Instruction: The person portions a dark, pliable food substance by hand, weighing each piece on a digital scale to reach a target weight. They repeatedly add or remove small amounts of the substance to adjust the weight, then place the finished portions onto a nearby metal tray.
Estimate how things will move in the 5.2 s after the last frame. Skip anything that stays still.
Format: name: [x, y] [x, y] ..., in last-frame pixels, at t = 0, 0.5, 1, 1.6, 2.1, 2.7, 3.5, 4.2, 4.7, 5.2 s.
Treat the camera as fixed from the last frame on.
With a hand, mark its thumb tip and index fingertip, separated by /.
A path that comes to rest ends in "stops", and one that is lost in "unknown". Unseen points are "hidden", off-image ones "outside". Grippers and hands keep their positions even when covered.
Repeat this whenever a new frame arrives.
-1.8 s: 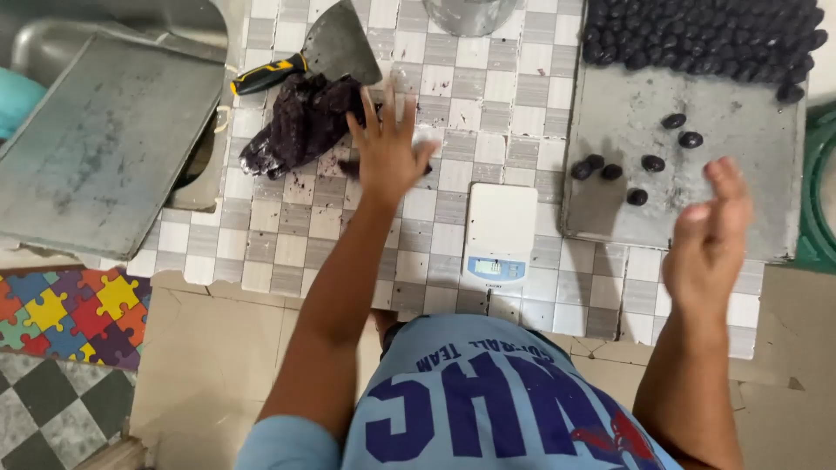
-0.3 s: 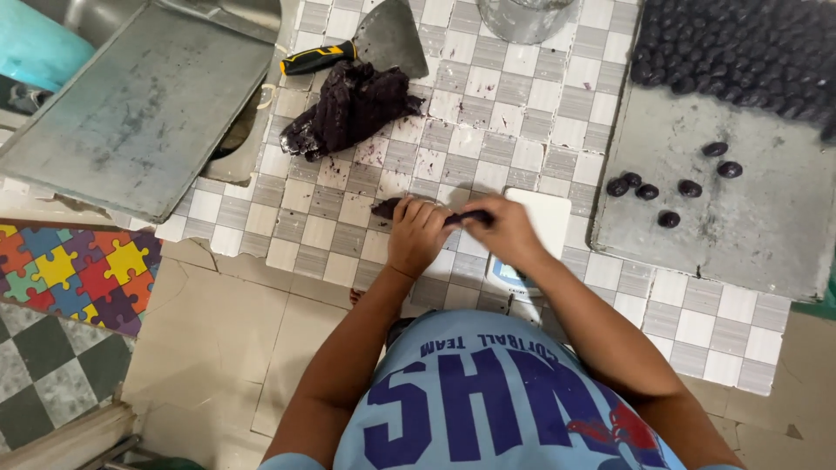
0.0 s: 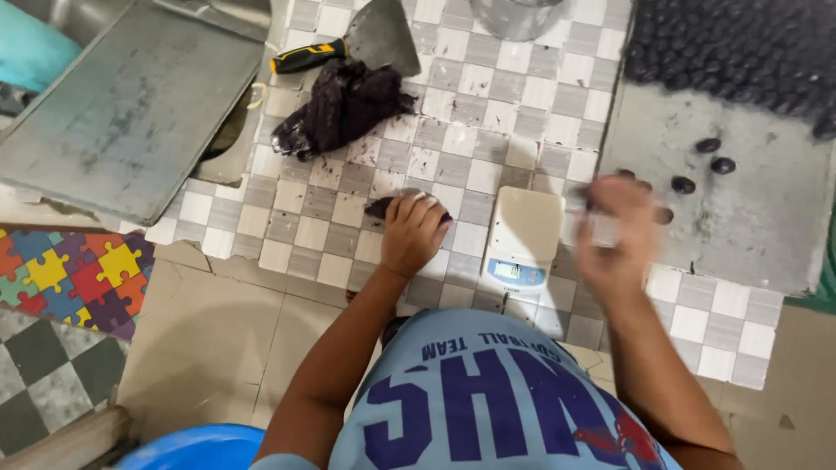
dark purple dough log: [406, 210] [406, 214] [402, 222] [401, 216] [402, 216] [402, 233] [412, 212] stops
small dark purple dough portion: [588, 197] [517, 223] [517, 223] [517, 223] [517, 223] [517, 223] [523, 214] [541, 231] [541, 218] [526, 215]
left hand: [451, 220]/[441, 208] [451, 224]/[441, 209] [443, 226]/[435, 219] [439, 233]/[450, 216] [443, 237]/[453, 231] [447, 252]/[451, 241] [495, 221]/[488, 203] [501, 206]/[496, 202] [441, 188]/[457, 179] [498, 222]/[495, 214]
right hand: [587, 211]/[586, 195] [589, 223]/[592, 206] [535, 241]/[533, 220] [548, 243]/[553, 218] [499, 238]/[504, 213] [572, 283]/[597, 259] [520, 224]/[524, 206] [530, 242]/[536, 218] [576, 245]/[589, 219] [522, 225]/[524, 207]

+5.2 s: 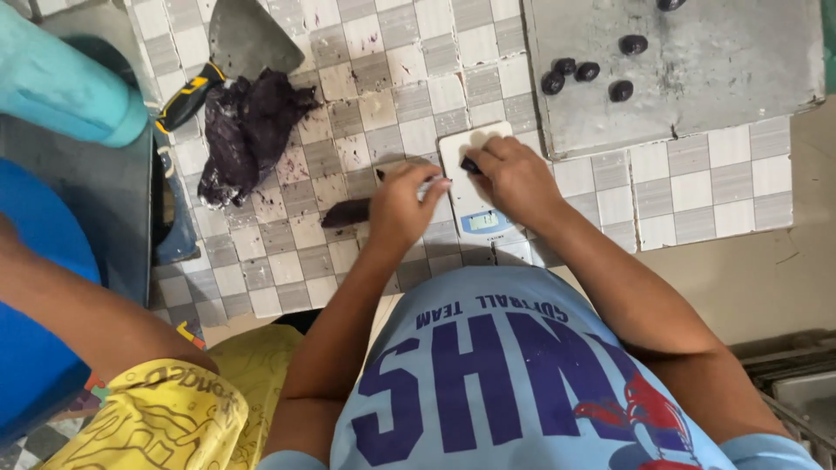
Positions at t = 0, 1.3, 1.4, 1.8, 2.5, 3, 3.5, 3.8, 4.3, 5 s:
small dark purple dough portion: [472, 164] [483, 163] [484, 165] [469, 174] [503, 168] [503, 168] [480, 186] [474, 186] [490, 163] [477, 164]
left hand: [447, 184]/[442, 176] [410, 172]/[402, 156] [419, 172]/[413, 160] [482, 177]/[478, 178] [394, 164]/[394, 157] [384, 170]/[390, 157] [471, 191]/[467, 183] [477, 191]/[472, 190] [391, 175]/[389, 167] [408, 151]/[423, 134]
right hand: [474, 175]/[467, 156] [491, 172]/[492, 135] [478, 175]/[481, 137] [470, 178]/[471, 163] [531, 153]/[535, 121] [520, 162]/[522, 136] [482, 195]/[478, 178] [477, 194]/[478, 177] [518, 172]/[515, 141] [474, 180]/[472, 169]

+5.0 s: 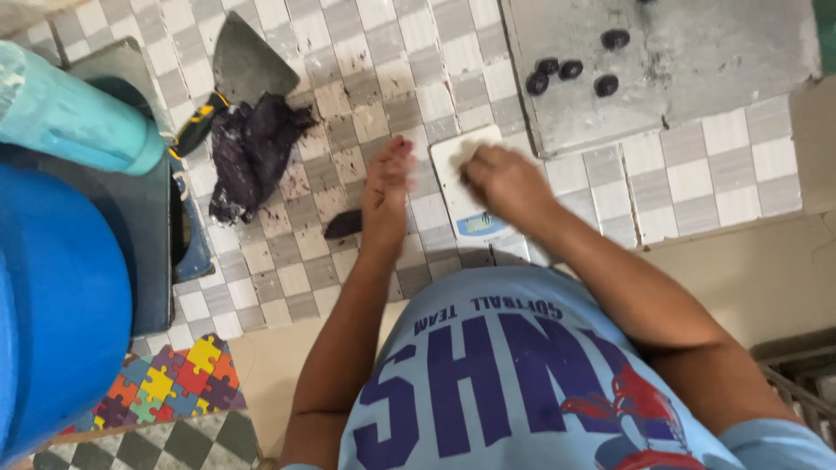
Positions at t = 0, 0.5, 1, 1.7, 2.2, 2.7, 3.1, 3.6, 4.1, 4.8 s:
dark purple dough log: [359, 222] [359, 222] [359, 222] [361, 158] [374, 144] [384, 203] [382, 217] [389, 219] [391, 229] [388, 229]
small dark purple dough portion: [468, 171] [450, 224] [513, 190] [589, 113] [634, 67] stops
small dark purple dough portion: hidden hidden hidden hidden hidden hidden [429, 202] [482, 177] [482, 176] [448, 199]
left hand: [395, 163]/[411, 146] [395, 160]/[455, 144] [439, 174]/[493, 106] [388, 107]/[347, 66] [418, 99]/[380, 55] [420, 203]/[406, 192] [428, 218]/[411, 207] [426, 222]/[417, 213] [429, 228]/[427, 220] [453, 201]/[446, 196]
right hand: [466, 187]/[463, 176] [423, 301]/[433, 255] [554, 81]/[518, 54] [584, 114]/[617, 38] [653, 157]/[647, 116] [439, 215]/[432, 167] [421, 210]/[416, 201] [487, 187]/[476, 163] [502, 177]/[496, 148] [442, 209]/[445, 198]

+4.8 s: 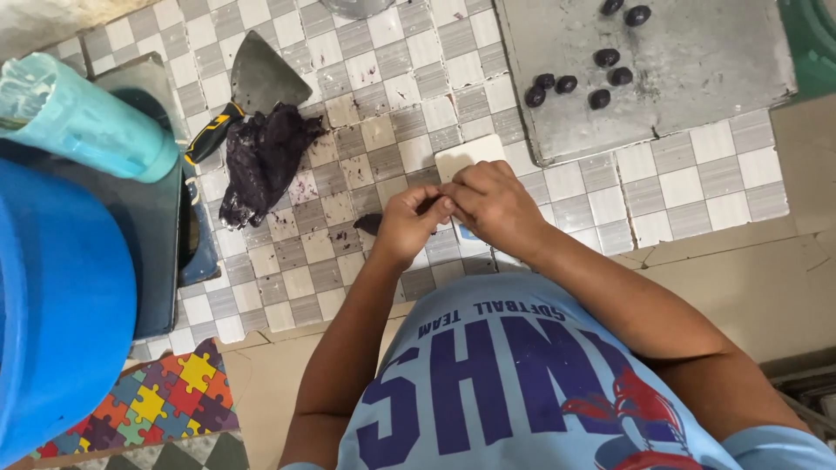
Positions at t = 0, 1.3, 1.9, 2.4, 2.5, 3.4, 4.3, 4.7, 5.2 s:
dark purple dough log: [389, 223] [389, 223] [394, 230] [386, 174] [385, 175] [396, 208] stops
small dark purple dough portion: [447, 196] [466, 203] [484, 161] [491, 160] [491, 160] [478, 172] stops
left hand: [452, 198]/[445, 195] [446, 211]/[439, 202] [411, 226]/[407, 204] [403, 121]/[363, 96] [406, 126]/[366, 101] [433, 208]/[431, 195] [447, 203]/[428, 184] [434, 215]/[428, 190] [433, 214]/[427, 193]
right hand: [441, 204]/[444, 193] [466, 212]/[461, 197] [485, 191]/[483, 165] [496, 179]/[504, 149] [504, 175]/[510, 149] [475, 182]/[470, 170] [469, 187]/[468, 163] [498, 162]/[495, 148] [479, 178]/[478, 158]

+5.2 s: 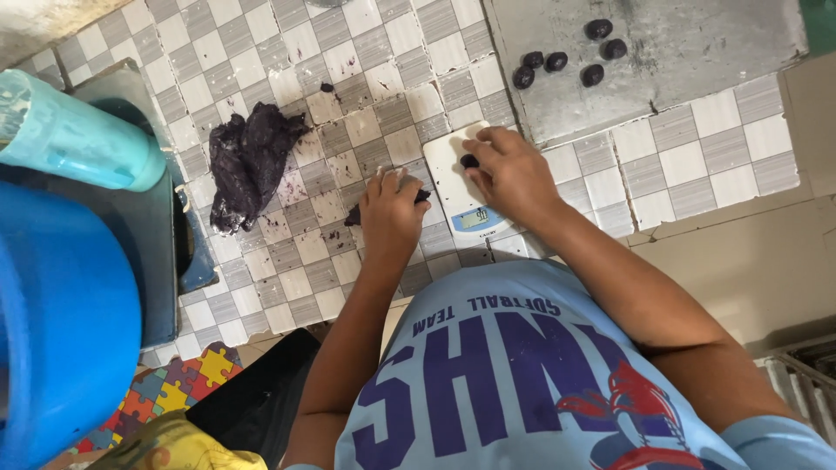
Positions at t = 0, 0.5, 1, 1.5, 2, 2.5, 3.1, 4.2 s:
small dark purple dough portion: [469, 161] [467, 163] [451, 173] [434, 208] [459, 171] [459, 168] [450, 175] [494, 159]
left hand: [426, 207]/[418, 186] [431, 190]/[425, 191] [466, 181]/[437, 180] [427, 206]/[418, 191] [457, 184]/[453, 161] [437, 181]/[431, 156] [399, 169]/[401, 139] [474, 169]/[446, 99]
right hand: [470, 168]/[467, 147] [465, 172]/[459, 156] [456, 174]/[447, 159] [481, 155]/[479, 134] [489, 157]/[486, 134] [496, 152]/[493, 128] [448, 178]/[441, 168] [560, 108]/[492, 103]

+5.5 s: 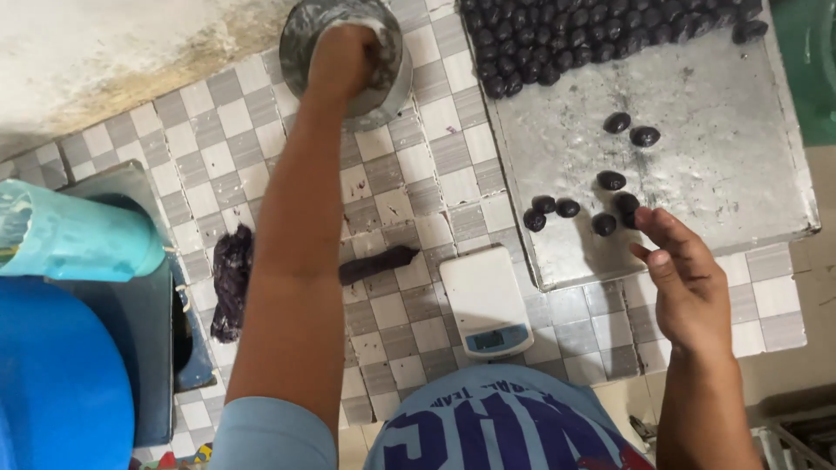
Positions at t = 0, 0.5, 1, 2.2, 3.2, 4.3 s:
dark purple dough log: [378, 264] [383, 234] [374, 203] [360, 191] [362, 184] [375, 246]
left hand: [368, 57]/[379, 53] [394, 276]/[382, 235] [394, 248]/[377, 246] [394, 206]/[362, 170] [411, 225]/[394, 203] [401, 355]/[394, 319]
right hand: [656, 258]/[660, 217] [628, 302]/[629, 261] [607, 352]/[604, 305] [600, 295]/[588, 263] [581, 341]/[565, 300] [412, 368]/[402, 349]

